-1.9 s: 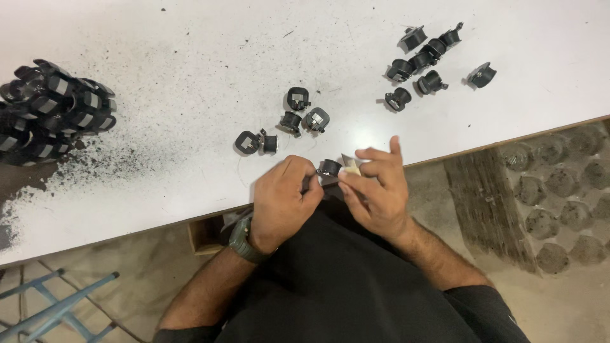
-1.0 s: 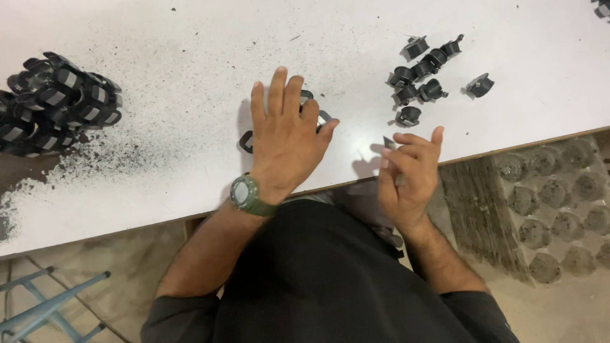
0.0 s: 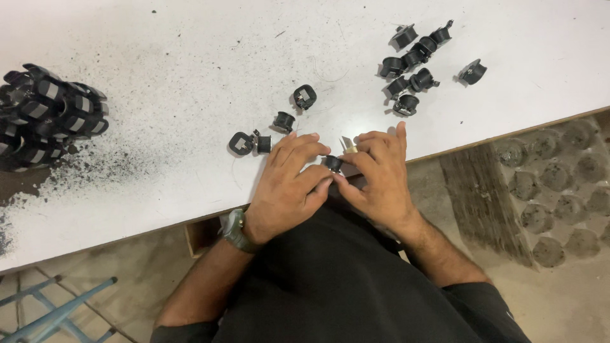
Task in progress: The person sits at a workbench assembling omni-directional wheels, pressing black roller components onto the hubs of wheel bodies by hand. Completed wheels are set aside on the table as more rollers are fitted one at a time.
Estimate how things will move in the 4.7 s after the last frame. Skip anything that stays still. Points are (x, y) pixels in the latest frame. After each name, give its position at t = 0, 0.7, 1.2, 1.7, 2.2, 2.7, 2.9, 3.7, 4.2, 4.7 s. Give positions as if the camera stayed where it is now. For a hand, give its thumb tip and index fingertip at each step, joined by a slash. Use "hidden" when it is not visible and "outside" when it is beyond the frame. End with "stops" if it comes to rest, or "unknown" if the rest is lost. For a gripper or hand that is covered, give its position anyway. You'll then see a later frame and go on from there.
small knife with taped handle: (349, 148) (333, 179) (334, 190) (337, 191) (337, 191) (339, 167) (340, 157) (341, 142) (341, 142) (346, 179)
black spool-shaped roller: (332, 165) (315, 158) (319, 164) (320, 162) (320, 160) (321, 149) (322, 149) (327, 156) stops
left hand: (326, 182)/(326, 174) (307, 171)/(303, 163) (307, 177)/(306, 169) (313, 173)/(312, 170) (312, 172)/(311, 165) (311, 163)/(312, 157) (312, 162)/(307, 156) (314, 169)/(316, 160) (313, 165)/(310, 161) (318, 168)/(314, 164)
right hand: (337, 177)/(343, 158) (330, 182)/(336, 173) (326, 186)/(329, 180) (326, 185)/(328, 180) (328, 184)/(329, 180) (331, 172)/(327, 167) (338, 166)/(332, 162) (328, 167)/(334, 149) (332, 170)/(335, 151) (337, 176)/(338, 170)

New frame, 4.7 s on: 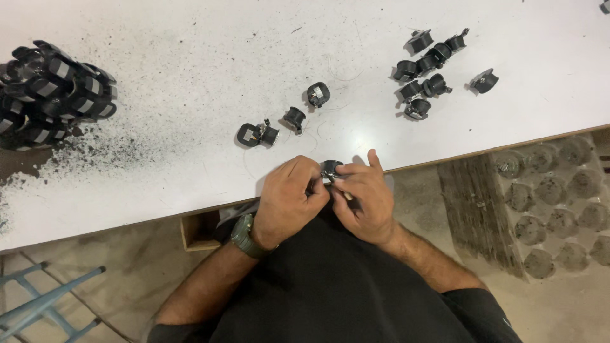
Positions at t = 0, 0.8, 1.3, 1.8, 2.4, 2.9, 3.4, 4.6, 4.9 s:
small knife with taped handle: (346, 194) (373, 150) (339, 143) (334, 140) (344, 152) (358, 150) (348, 144) (335, 196) (337, 195)
black spool-shaped roller: (331, 171) (371, 124) stops
black spool-shaped roller: (269, 134) (296, 153) (311, 163) (319, 160) (324, 170) (322, 172) (320, 176) (316, 173) (315, 170)
left hand: (317, 180)/(314, 176) (300, 134)/(309, 122) (312, 173)/(311, 150) (284, 160)/(285, 137) (314, 184)/(312, 178) (312, 182)/(311, 183) (320, 185)/(324, 164) (306, 186)/(303, 179) (312, 190)/(308, 180)
right hand: (337, 190)/(339, 184) (376, 166)/(367, 160) (321, 181)/(328, 150) (319, 173)/(324, 149) (328, 182)/(336, 162) (350, 169)/(350, 163) (338, 158)/(338, 154) (325, 193)/(329, 185) (327, 191)/(330, 184)

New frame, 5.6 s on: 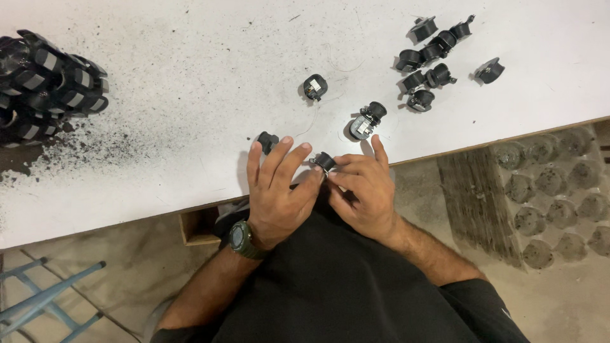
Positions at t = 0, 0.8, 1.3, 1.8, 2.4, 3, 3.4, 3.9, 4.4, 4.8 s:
small knife with taped handle: (340, 191) (340, 162) (340, 144) (345, 149) (346, 152) (348, 198) (404, 164) (355, 141) (355, 142) (347, 180)
black spool-shaped roller: (361, 127) (361, 127) (361, 127) (361, 127) (361, 127) (361, 127) (361, 128) (337, 153) stops
black spool-shaped roller: (323, 161) (320, 160) (324, 162) (328, 166) (327, 166) (331, 171) (399, 138) (408, 115) stops
left hand: (319, 172)/(316, 173) (314, 176)/(315, 174) (309, 171)/(316, 135) (310, 178)/(310, 168) (312, 174)/(308, 169) (319, 182)/(314, 178) (355, 155)/(360, 124) (341, 165)/(327, 158) (322, 178)/(330, 155) (323, 173)/(320, 163)
right hand: (331, 183)/(334, 178) (331, 181)/(328, 179) (328, 173)/(331, 151) (328, 178)/(335, 159) (333, 179)/(336, 164) (336, 189)/(336, 185) (397, 156)/(400, 154) (342, 173)/(350, 151) (336, 166)/(345, 149) (344, 181)/(348, 172)

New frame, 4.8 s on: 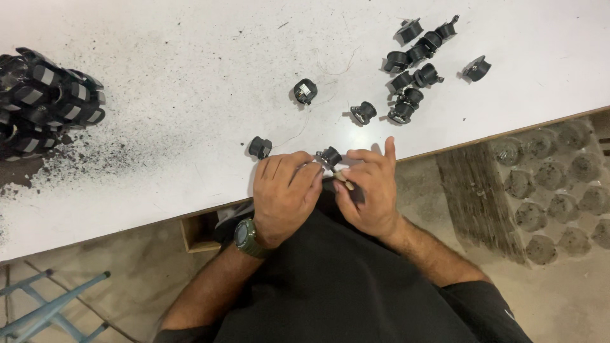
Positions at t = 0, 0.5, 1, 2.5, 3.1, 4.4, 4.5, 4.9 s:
small knife with taped handle: (343, 179) (347, 184) (347, 182) (349, 158) (346, 155) (343, 194) stops
black spool-shaped roller: (330, 156) (329, 156) (329, 157) (337, 175) (333, 168) (327, 169) stops
left hand: (319, 173)/(316, 163) (323, 174)/(324, 167) (317, 173)/(315, 168) (320, 201)/(319, 173) (313, 185)/(313, 174) stops
right hand: (341, 181)/(344, 172) (339, 179)/(341, 173) (339, 178)/(343, 175) (332, 186)/(341, 166) (328, 178)/(338, 160) (329, 188)/(334, 182) stops

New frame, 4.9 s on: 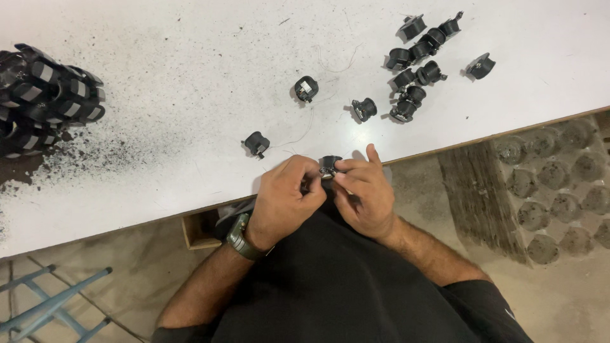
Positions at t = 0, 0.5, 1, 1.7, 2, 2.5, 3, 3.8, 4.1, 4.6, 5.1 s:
small knife with taped handle: (349, 193) (382, 158) (416, 120) (354, 120) (348, 128) (338, 141) (348, 141) (347, 185) (347, 186) (347, 164) (346, 141)
black spool-shaped roller: (364, 109) (364, 109) (370, 110) (402, 77) stops
black spool-shaped roller: (330, 166) (335, 163) (408, 98) (440, 111) stops
black spool-shaped roller: (306, 89) (306, 89) (306, 89) (308, 82) (276, 136) (321, 161) (328, 158) stops
left hand: (316, 179)/(314, 173) (322, 179)/(321, 170) (354, 124)/(380, 78) (296, 87)/(310, 72) (290, 141)/(275, 120) (322, 178)/(303, 148) (318, 174)/(315, 166) (322, 174)/(322, 171) (316, 167)/(314, 162) (314, 168)/(316, 162) (322, 161)/(317, 146)
right hand: (335, 184)/(339, 178) (342, 179)/(342, 174) (409, 117)/(414, 110) (363, 136)/(352, 126) (305, 186)/(293, 182) (327, 176)/(331, 152) (332, 171)/(343, 153) (338, 179)/(339, 174) (338, 179)/(339, 175) (335, 176)/(332, 175) (335, 172)/(341, 147)

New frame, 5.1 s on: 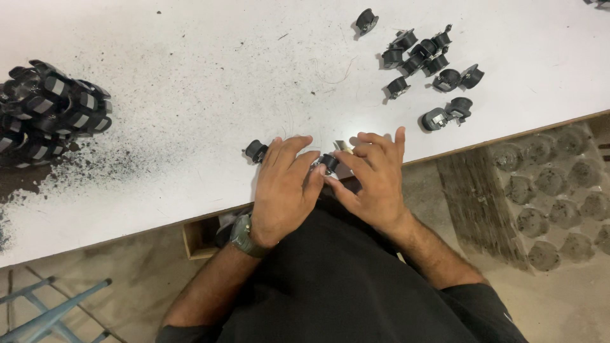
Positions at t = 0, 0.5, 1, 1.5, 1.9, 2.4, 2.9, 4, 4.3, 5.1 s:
small knife with taped handle: (344, 149) (344, 154) (343, 149) (348, 156) (343, 194) (383, 142) (336, 146) (345, 148) (345, 149) (345, 143)
black spool-shaped roller: (255, 151) (255, 151) (255, 151) (255, 151) (255, 151) (255, 151) (308, 166) (327, 163) (330, 169) (323, 160)
black spool-shaped roller: (327, 163) (327, 167) (327, 168) (328, 170) (329, 171) (379, 99) stops
left hand: (321, 168)/(316, 154) (319, 178)/(317, 173) (312, 173)/(308, 168) (312, 175)/(307, 174) (316, 182)/(311, 179) (275, 158)/(256, 145) (307, 176)/(311, 149) (288, 171)/(284, 159) (312, 190)/(310, 164) (295, 185)/(284, 176)
right hand: (333, 179)/(339, 155) (329, 179)/(335, 160) (334, 181)/(336, 159) (337, 182)/(340, 165) (333, 189)/(337, 181) (378, 145)/(383, 139) (330, 178)/(327, 156) (329, 174)/(341, 158) (331, 180)/(340, 163) (324, 174)/(338, 156)

